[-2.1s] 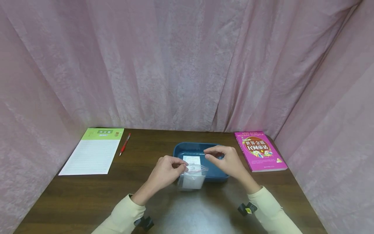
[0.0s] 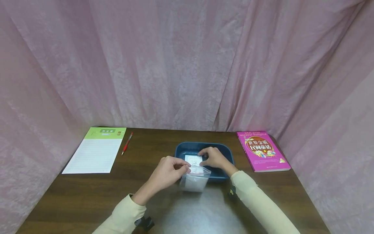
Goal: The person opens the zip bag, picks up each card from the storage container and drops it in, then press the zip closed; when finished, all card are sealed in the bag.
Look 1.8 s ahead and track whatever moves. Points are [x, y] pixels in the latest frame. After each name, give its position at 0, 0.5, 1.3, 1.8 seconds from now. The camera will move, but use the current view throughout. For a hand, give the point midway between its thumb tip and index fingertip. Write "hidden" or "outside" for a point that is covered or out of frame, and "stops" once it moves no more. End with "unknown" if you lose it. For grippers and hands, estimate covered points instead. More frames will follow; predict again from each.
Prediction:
right hand: [197, 159] [197, 159] [198, 155] [201, 149]

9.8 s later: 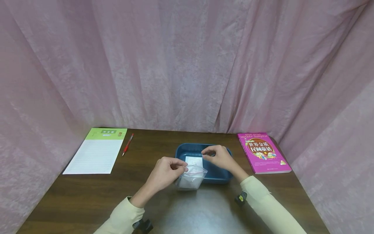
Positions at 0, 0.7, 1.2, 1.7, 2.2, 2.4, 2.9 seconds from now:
white printed card: [194, 162] [194, 162] [194, 162] [197, 162] [198, 161] [199, 161] [202, 160]

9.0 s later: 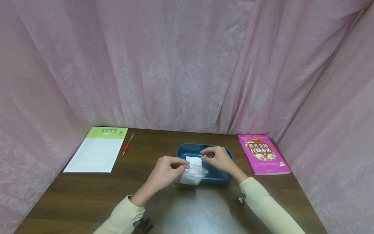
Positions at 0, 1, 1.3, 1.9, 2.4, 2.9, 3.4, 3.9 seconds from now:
white printed card: [194, 162] [194, 162] [194, 162] [196, 162] [197, 161] [197, 161] [198, 157] [201, 151]
right hand: [199, 155] [196, 161] [196, 162] [197, 161] [200, 158] [201, 156] [203, 151] [206, 145]

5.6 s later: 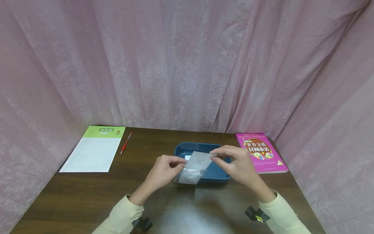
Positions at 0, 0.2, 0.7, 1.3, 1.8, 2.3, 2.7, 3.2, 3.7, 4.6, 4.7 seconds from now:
white printed card: [198, 162] [196, 165] [193, 170] [191, 172] hidden hidden hidden hidden hidden hidden hidden
white printed card: [188, 157] [188, 157] [188, 157] [188, 157] [188, 157] [188, 157] [188, 157] [188, 157] [188, 157] [195, 160] [196, 160]
right hand: [209, 157] [207, 160] [203, 164] [199, 166] [197, 170] [200, 159] [198, 156] [195, 158] [195, 161] [198, 155] [199, 154]

